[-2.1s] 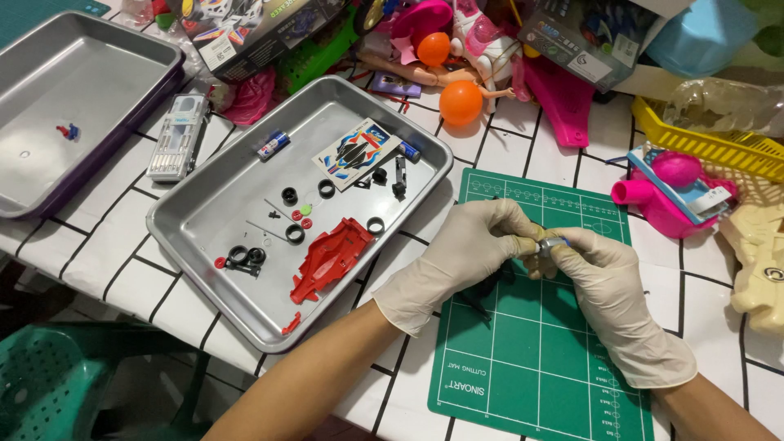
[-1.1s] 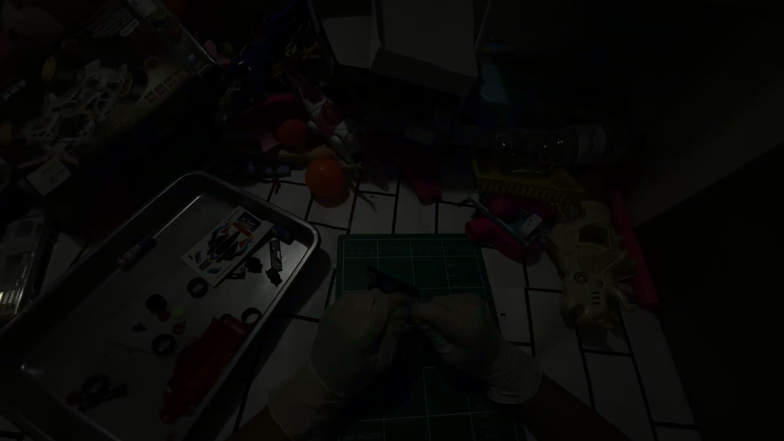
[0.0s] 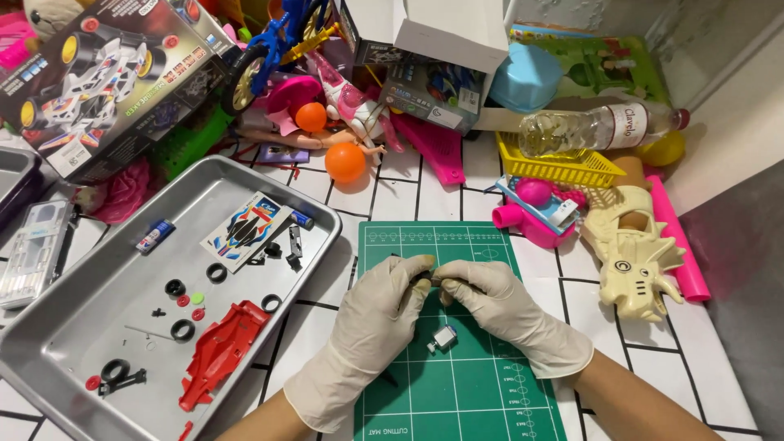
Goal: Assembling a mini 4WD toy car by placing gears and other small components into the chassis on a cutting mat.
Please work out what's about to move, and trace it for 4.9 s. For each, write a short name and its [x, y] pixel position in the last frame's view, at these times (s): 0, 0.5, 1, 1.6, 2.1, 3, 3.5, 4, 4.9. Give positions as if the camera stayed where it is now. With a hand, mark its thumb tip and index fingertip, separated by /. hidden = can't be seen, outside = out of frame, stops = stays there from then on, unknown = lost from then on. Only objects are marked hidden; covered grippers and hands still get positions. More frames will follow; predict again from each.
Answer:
black toy wheel: [429, 277] [428, 284] [429, 288] [430, 286] [430, 293] [429, 283] [426, 282] [428, 281] [428, 289]
left hand: [423, 285]/[430, 263] [431, 298]/[429, 272] [429, 297]/[428, 278] [432, 299]/[433, 280] [434, 307]/[437, 284] [429, 299]/[433, 280] [430, 300]/[431, 276] [432, 302]/[431, 277] [422, 301]/[431, 289]
right hand: [444, 285]/[434, 280] [443, 293]/[437, 289] [447, 296]/[436, 288] [445, 302]/[435, 288] [446, 300]/[439, 293] [444, 302]/[437, 290] [443, 297]/[435, 293] [443, 296]/[437, 293] [441, 301]/[436, 300]

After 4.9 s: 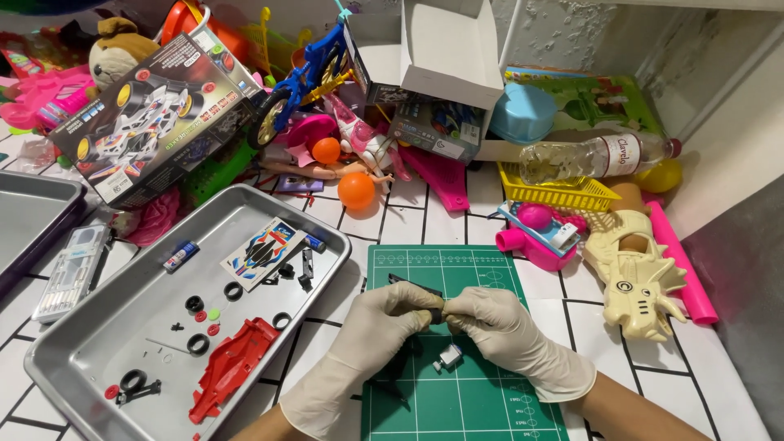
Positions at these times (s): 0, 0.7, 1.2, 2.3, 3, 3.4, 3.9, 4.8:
black toy wheel: [437, 314] [438, 299] [437, 297] [435, 300] [439, 295] [438, 303] hidden hidden
left hand: [429, 317]/[438, 305] [432, 297]/[440, 292] [431, 302]/[433, 280] [435, 310]/[437, 287] [437, 299]/[435, 277] [441, 307]/[439, 283] [435, 301]/[432, 285] [430, 303]/[430, 290]
right hand: [448, 317]/[443, 315] [451, 302]/[443, 303] [450, 308]/[442, 299] [446, 310]/[442, 305] [445, 302]/[440, 296] [446, 310]/[438, 304] [442, 306]/[433, 305] [443, 301]/[435, 302]

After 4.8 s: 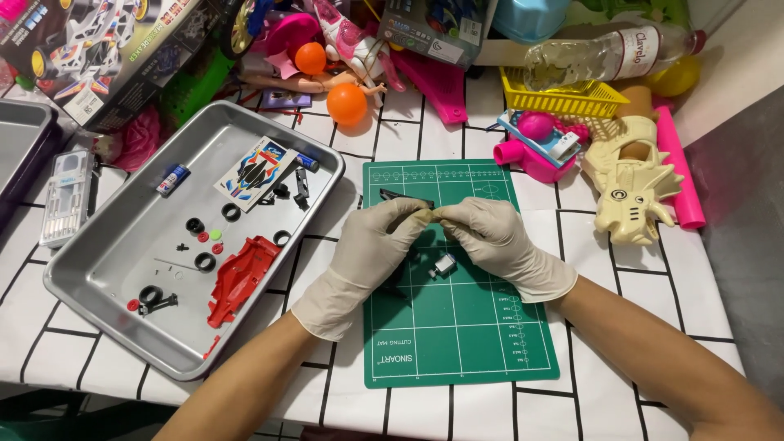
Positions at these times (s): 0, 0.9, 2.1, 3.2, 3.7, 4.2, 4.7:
left hand: [426, 217]/[426, 204] [428, 225]/[432, 204] [435, 222]/[437, 198] [444, 230]/[446, 217] [444, 223]/[446, 206] [439, 231]/[437, 206] [442, 230]/[442, 208]
right hand: [439, 214]/[432, 216] [440, 221]/[434, 220] [444, 221]/[439, 220] [440, 230]/[439, 234] [443, 228]/[441, 229] stops

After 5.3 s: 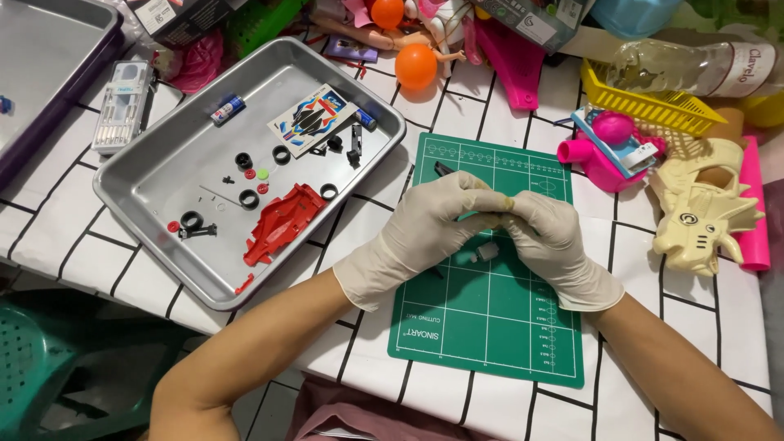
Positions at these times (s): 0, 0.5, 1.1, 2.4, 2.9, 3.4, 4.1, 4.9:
black rubber tire: [328, 191] hidden hidden [482, 185] [483, 198] [481, 206] stops
red toy car body shell: [284, 223] [284, 223] [244, 224] [284, 207] stops
left hand: [495, 216]/[511, 198] [379, 159]/[368, 156] [349, 182]/[332, 194] [484, 191]/[489, 166] [489, 208]/[494, 176] [485, 211]/[493, 187] [485, 215]/[491, 191] [491, 216]/[494, 189]

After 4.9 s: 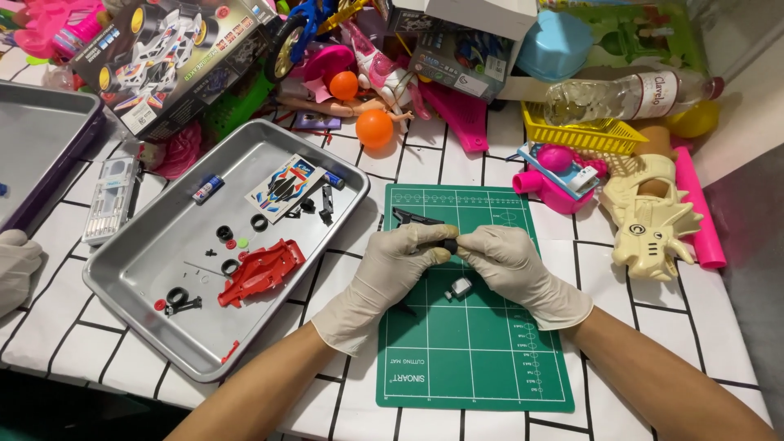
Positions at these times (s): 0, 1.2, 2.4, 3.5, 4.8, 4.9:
black toy wheel: [451, 245] [452, 251] [449, 250] [447, 250] [442, 265] [442, 265]
black rubber tire: [448, 245] [449, 251] [448, 250] [446, 250] [442, 265] [442, 265]
left hand: [455, 254]/[453, 229] [452, 260]/[453, 236] [445, 259]/[447, 236] [444, 257]/[451, 231] [443, 260]/[447, 249] [442, 260]/[446, 247]
right hand: [457, 245]/[449, 245] [456, 254]/[449, 253] [454, 250]/[450, 249] [455, 252]/[450, 249] [453, 256]/[449, 262] [451, 256]/[447, 263]

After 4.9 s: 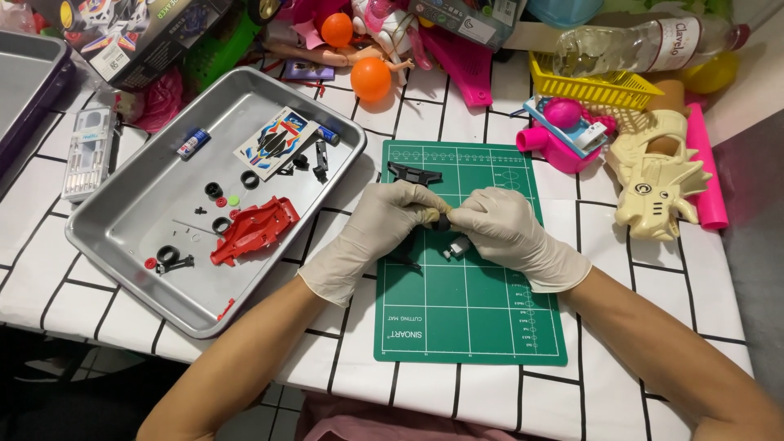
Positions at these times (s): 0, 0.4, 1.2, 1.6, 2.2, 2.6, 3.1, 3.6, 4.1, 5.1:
black toy wheel: [441, 223] [451, 200] stops
black rubber tire: [441, 223] [449, 200] stops
black toy car chassis: [410, 180] [410, 180] [410, 180] [387, 174] stops
left hand: [441, 217]/[446, 204] [442, 207]/[453, 172] [441, 210]/[452, 194] [442, 206]/[451, 177] [440, 205]/[447, 184] [439, 208]/[445, 186] [442, 206]/[449, 182] [442, 204]/[441, 188] [447, 204]/[448, 177] [452, 204]/[451, 187]
right hand: [451, 214]/[447, 220] [458, 203]/[452, 203] [456, 209]/[453, 216] [456, 202]/[452, 203] stops

